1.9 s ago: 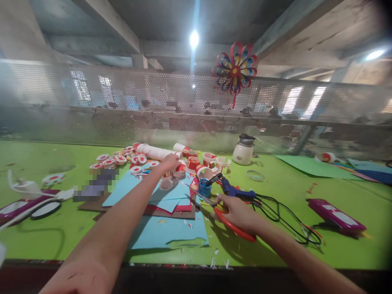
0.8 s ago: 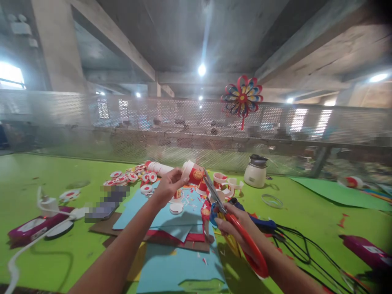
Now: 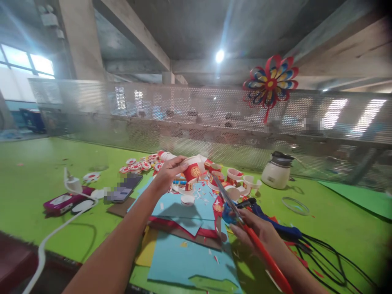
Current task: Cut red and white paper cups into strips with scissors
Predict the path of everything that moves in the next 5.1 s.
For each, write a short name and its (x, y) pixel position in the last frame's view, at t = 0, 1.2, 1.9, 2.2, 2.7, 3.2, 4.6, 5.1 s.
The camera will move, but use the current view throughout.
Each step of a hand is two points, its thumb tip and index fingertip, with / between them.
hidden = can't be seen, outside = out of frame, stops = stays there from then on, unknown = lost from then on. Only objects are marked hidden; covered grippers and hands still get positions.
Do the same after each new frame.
large scissors with red and yellow handles: (239, 220) (238, 235) (246, 223) (243, 229) (241, 225) (241, 223) (242, 227) (242, 227)
red and white paper cup: (195, 168) (198, 193) (219, 173) (215, 173) (211, 168) (210, 174) stops
left hand: (189, 166)/(194, 163) (200, 182)/(208, 179) (210, 174)/(213, 186) (210, 176)/(209, 176) (211, 177)/(205, 182) (210, 176)/(202, 181) (209, 175)/(204, 179) (208, 176)/(205, 178)
right hand: (232, 227)/(227, 217) (241, 237)/(240, 258) (238, 222)/(237, 234) (232, 226)/(225, 221) (235, 226)/(226, 218) (239, 228)/(226, 223) (242, 229)/(227, 231) (241, 229)/(227, 231)

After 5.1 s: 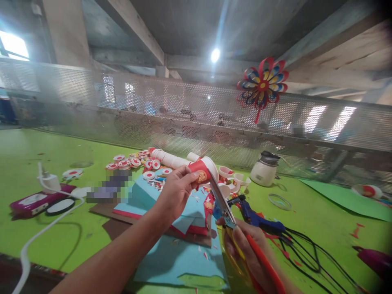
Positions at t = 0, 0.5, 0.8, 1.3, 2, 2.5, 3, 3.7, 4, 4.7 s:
right hand: (232, 226)/(217, 228) (232, 226)/(219, 231) (231, 225)/(219, 231) (232, 224)/(219, 231) (232, 225)/(219, 233) (235, 221)/(222, 228) (233, 221)/(220, 229) (229, 226)/(217, 228) (227, 230)/(215, 227) (222, 229)/(215, 222)

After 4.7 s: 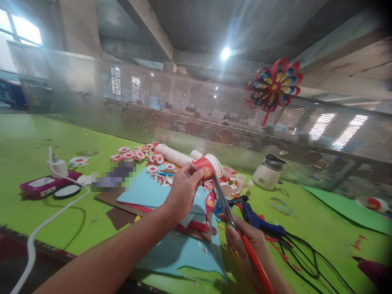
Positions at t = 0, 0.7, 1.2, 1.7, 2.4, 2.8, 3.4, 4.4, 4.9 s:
large scissors with red and yellow handles: (234, 226) (234, 227) (234, 226) (234, 225) (233, 224) (234, 225) (232, 224) (245, 228) (253, 248)
red and white paper cup: (208, 167) (208, 169) (208, 169) (209, 170) (211, 170) (211, 170) (201, 164) (206, 174) (202, 189)
left hand: (208, 169)/(200, 174) (207, 170)/(202, 175) (207, 171)/(203, 174) (208, 172)/(204, 175) (208, 172)/(203, 176) (209, 172)/(204, 177) (202, 165)/(193, 168) (201, 175)/(195, 172) (193, 188)/(188, 183)
right hand: (225, 226)/(218, 220) (226, 225)/(218, 220) (225, 226)/(219, 222) (225, 226)/(219, 222) (228, 226)/(218, 224) (227, 227)/(218, 225) (233, 228)/(220, 231) (256, 234)/(231, 234) (263, 240)/(237, 262)

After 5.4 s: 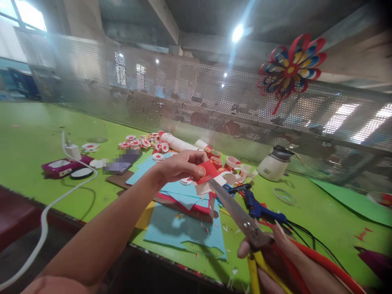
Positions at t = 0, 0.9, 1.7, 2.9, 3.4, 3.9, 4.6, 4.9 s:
large scissors with red and yellow handles: (255, 237) (255, 236) (258, 232) (262, 231) (253, 221) (236, 211) (224, 190) (221, 192)
red and white paper cup: (211, 175) (214, 172) (214, 172) (215, 173) (213, 170) (197, 175) (202, 179) (202, 181)
left hand: (204, 176)/(203, 168) (208, 182)/(214, 170) (208, 183)/(218, 170) (209, 184)/(220, 171) (206, 181)/(212, 176) (195, 182)/(200, 174) (208, 171)/(207, 168) (211, 167)/(204, 166)
right hand: (269, 221)/(234, 254) (263, 257)/(242, 239) (268, 233)/(245, 248) (269, 231)/(251, 250) (259, 219)/(241, 233) (235, 197)/(226, 217) (222, 176)/(217, 194) (221, 181)/(214, 196)

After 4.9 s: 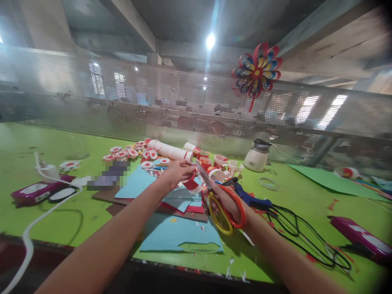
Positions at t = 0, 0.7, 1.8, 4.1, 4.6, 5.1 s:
large scissors with red and yellow handles: (211, 189) (214, 187) (218, 201) hidden (244, 196) (237, 192)
small red paper cutout: hidden (193, 157) (191, 157) (215, 191) (216, 194) (212, 185)
left hand: (199, 168)/(193, 167) (193, 159)/(192, 158) (192, 156)/(189, 156) (222, 190)/(219, 195) (218, 191)/(219, 194) (211, 182)/(212, 184)
right hand: (210, 179)/(206, 194) (211, 186)/(215, 205) (214, 205)/(207, 207) unknown

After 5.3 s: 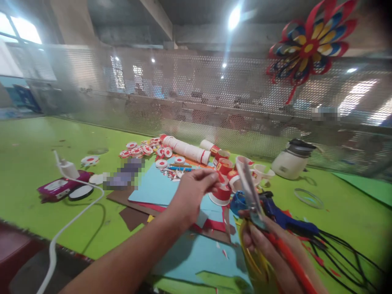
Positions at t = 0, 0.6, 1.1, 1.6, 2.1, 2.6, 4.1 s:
large scissors with red and yellow handles: (258, 220) (249, 229) stops
small red paper cutout: (220, 177) (210, 168) (214, 172) stops
left hand: (224, 177)/(222, 178) (211, 164)/(208, 167) (214, 168)/(212, 171) (215, 169)/(212, 171) stops
right hand: (251, 231)/(244, 229) (249, 239)/(230, 227) (253, 238)/(235, 238) (251, 240)/(233, 237) (251, 241)/(230, 231) stops

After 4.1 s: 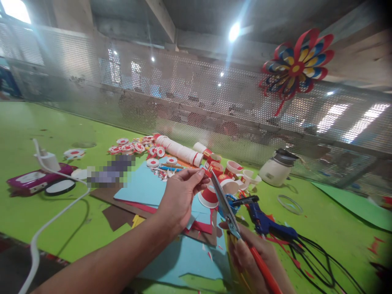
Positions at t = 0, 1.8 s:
large scissors with red and yellow handles: (234, 227) (236, 235)
right hand: (234, 239)/(217, 230) (238, 247)/(220, 236)

